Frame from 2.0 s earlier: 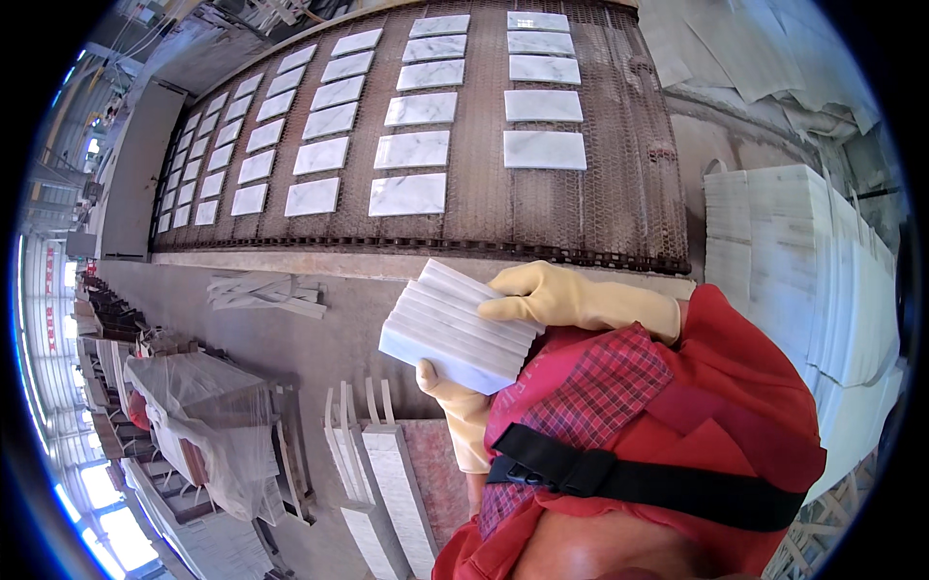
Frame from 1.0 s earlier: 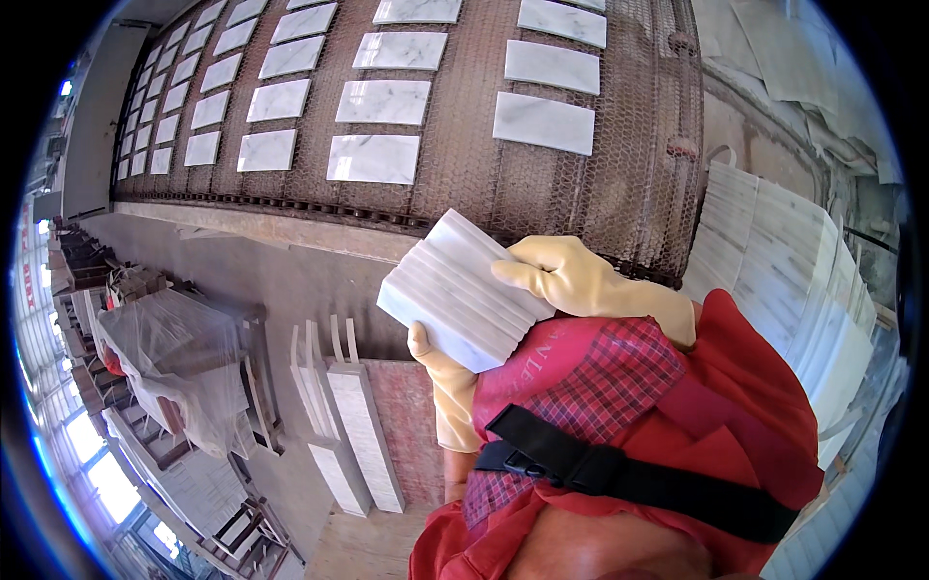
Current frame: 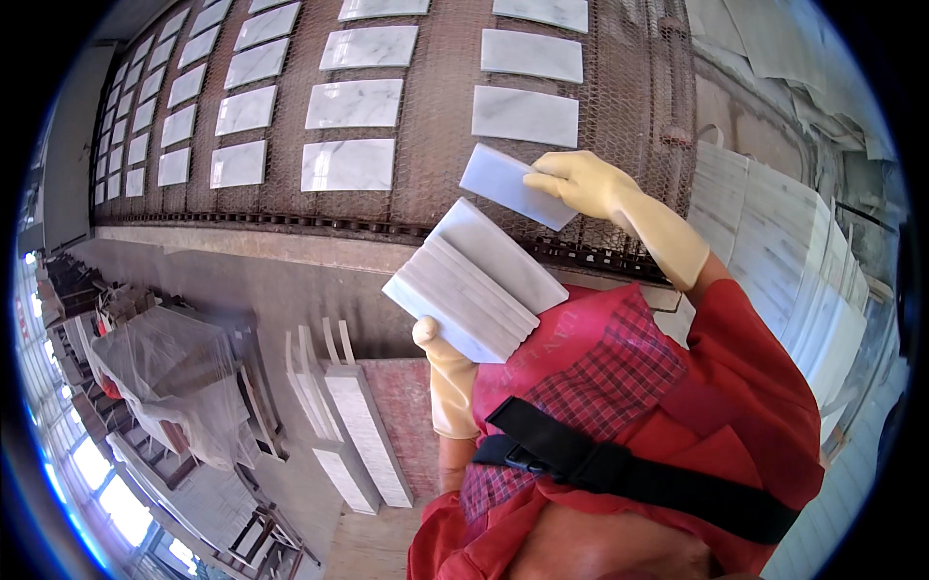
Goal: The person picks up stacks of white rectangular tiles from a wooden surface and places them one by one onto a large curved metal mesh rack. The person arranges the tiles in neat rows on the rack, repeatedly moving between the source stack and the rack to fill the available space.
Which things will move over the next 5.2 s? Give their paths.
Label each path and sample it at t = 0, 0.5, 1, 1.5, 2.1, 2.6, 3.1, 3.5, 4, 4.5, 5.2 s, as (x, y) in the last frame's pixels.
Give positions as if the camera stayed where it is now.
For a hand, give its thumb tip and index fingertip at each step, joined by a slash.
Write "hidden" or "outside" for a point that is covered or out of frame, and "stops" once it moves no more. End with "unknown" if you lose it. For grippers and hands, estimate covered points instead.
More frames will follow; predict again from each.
stack of white marble tiles: (470, 287) (465, 300) (469, 305) (464, 320) (472, 320) (475, 329) (478, 331) (468, 327) (463, 275) (481, 265) (490, 276)
white marble tile: (517, 186) (512, 190) (509, 182) (509, 182) (509, 182) (509, 182) (489, 172) (503, 171) stops
white marble tile: hidden hidden hidden (606, 179) (659, 198) stops
white marble tile: hidden hidden hidden hidden hidden hidden hidden hidden (471, 261) (505, 244) (633, 137)
left hand: (427, 321)/(452, 261) (424, 341)/(442, 275) (434, 344)/(445, 277) (432, 345)/(451, 282) (447, 349)/(456, 284) (447, 358)/(456, 297) (454, 361)/(459, 298) (448, 353)/(449, 296) (453, 277)/(410, 257) (459, 269)/(435, 237) (457, 275)/(477, 251)
right hand: (527, 181)/(532, 177) (518, 179)/(517, 172) (512, 226)/(492, 195) (603, 185)/(588, 154) (631, 176)/(621, 149) (507, 135)/(498, 94) (495, 196)/(470, 161) (486, 298)/(454, 245) (474, 331)/(455, 212) (515, 300)/(483, 196) (639, 167)/(622, 104)

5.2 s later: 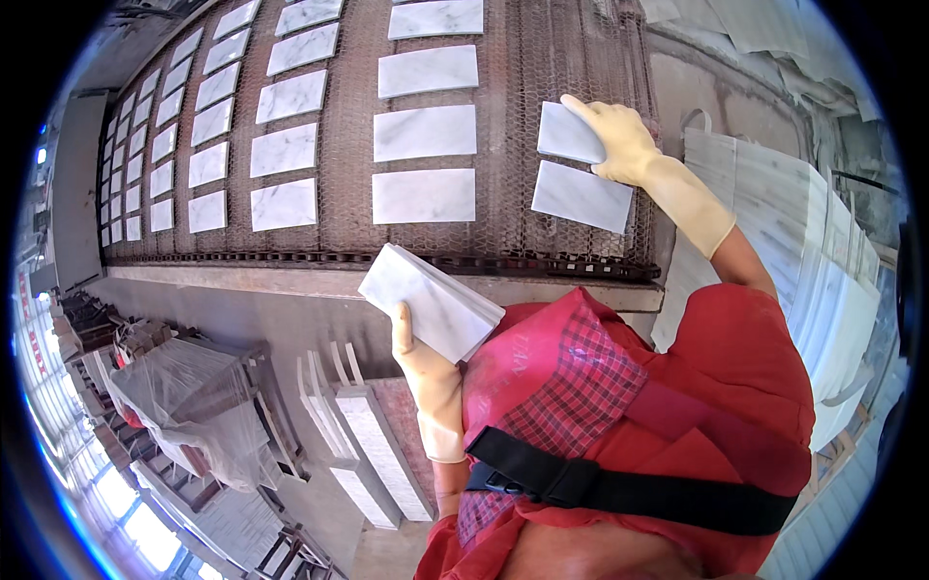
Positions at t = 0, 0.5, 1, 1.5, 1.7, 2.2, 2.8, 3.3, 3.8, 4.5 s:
stack of white marble tiles: (431, 303) (439, 299) (438, 304) (442, 307) (444, 310) (451, 305) (449, 301) (445, 259) (480, 245) (521, 262)
white marble tile: (581, 133) (580, 130) (579, 85) stops
white marble tile: (581, 129) (580, 126) (579, 79) (578, 57) (576, 29) (581, 36) stops
white marble tile: hidden hidden hidden hidden hidden hidden hidden (449, 247) (487, 231) (557, 117)
left hand: (391, 306)/(420, 278) (400, 302)/(428, 274) (398, 310)/(426, 281) (404, 311)/(430, 282) (406, 316)/(432, 286) (411, 308)/(437, 281) (417, 303)/(432, 279) (453, 265)/(421, 247) (447, 252)/(441, 220) (494, 245)/(496, 223)
right hand: (598, 163)/(566, 95) (600, 157)/(561, 95) (600, 115)/(562, 53) (594, 81)/(560, 27) (574, 49)/(546, 5) (583, 206)/(562, 158) (576, 231)/(548, 180) (452, 311)/(445, 213) (490, 293)/(475, 186) (557, 165)/(538, 92)

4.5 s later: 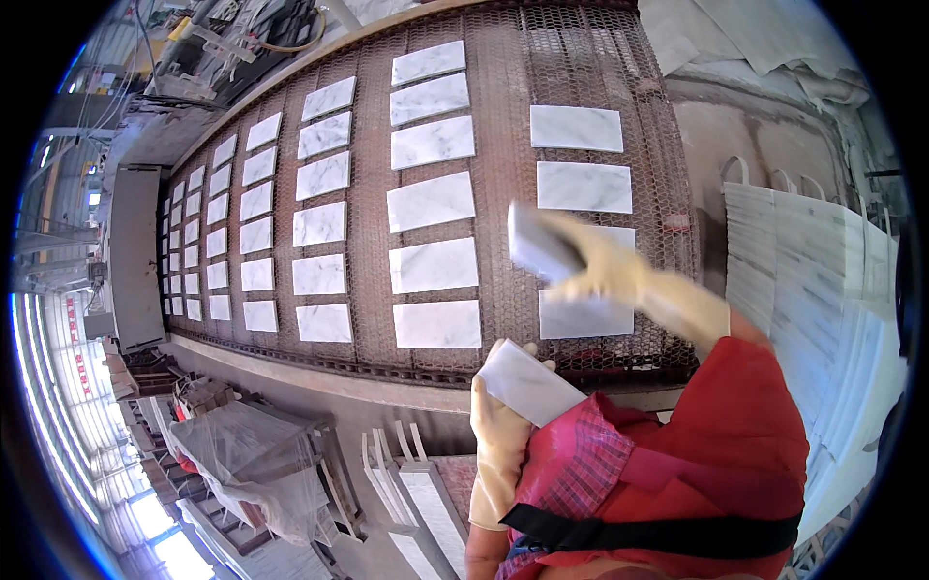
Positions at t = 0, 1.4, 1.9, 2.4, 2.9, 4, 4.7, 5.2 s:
stack of white marble tiles: (530, 384) (538, 392) (543, 384) (545, 388) (515, 403) (512, 419) (510, 377) (609, 338)
white marble tile: (549, 252) (564, 82) stops
white marble tile: (552, 241) (562, 45) (564, 43) (560, 43) hidden hidden hidden (556, 43)
left hand: (501, 373)/(508, 346) (487, 384)/(511, 361) (490, 378)/(522, 351) (485, 383)/(517, 353) (444, 413)/(470, 373) (459, 431)/(466, 395) (504, 383)/(470, 364) (577, 372)/(561, 330)
right hand: (548, 300)/(531, 214) (575, 49)/(552, 20) (615, 69)/(614, 44) (583, 59)/(585, 34) (606, 200)/(598, 153) (618, 266)/(608, 227) (533, 415)/(498, 336) (613, 378)/(599, 293)

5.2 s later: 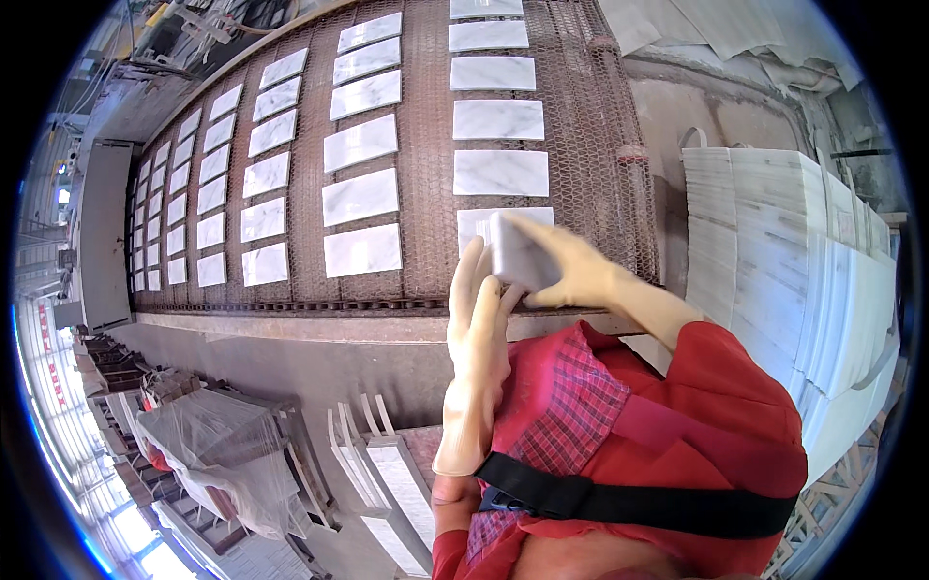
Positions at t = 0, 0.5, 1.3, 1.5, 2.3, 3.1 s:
stack of white marble tiles: (525, 255) (649, 218) (639, 227) (624, 229) hidden hidden
left hand: (483, 276)/(472, 243) (426, 315)/(433, 287) (439, 318)/(451, 290) (422, 348)/(451, 330) (421, 407)/(433, 382) (365, 467)/(368, 460)
right hand: (535, 299)/(511, 209) (656, 244)/(632, 181) (652, 236)/(625, 191) (626, 223)/(602, 185) (473, 303)/(429, 304) (394, 398)/(369, 401)

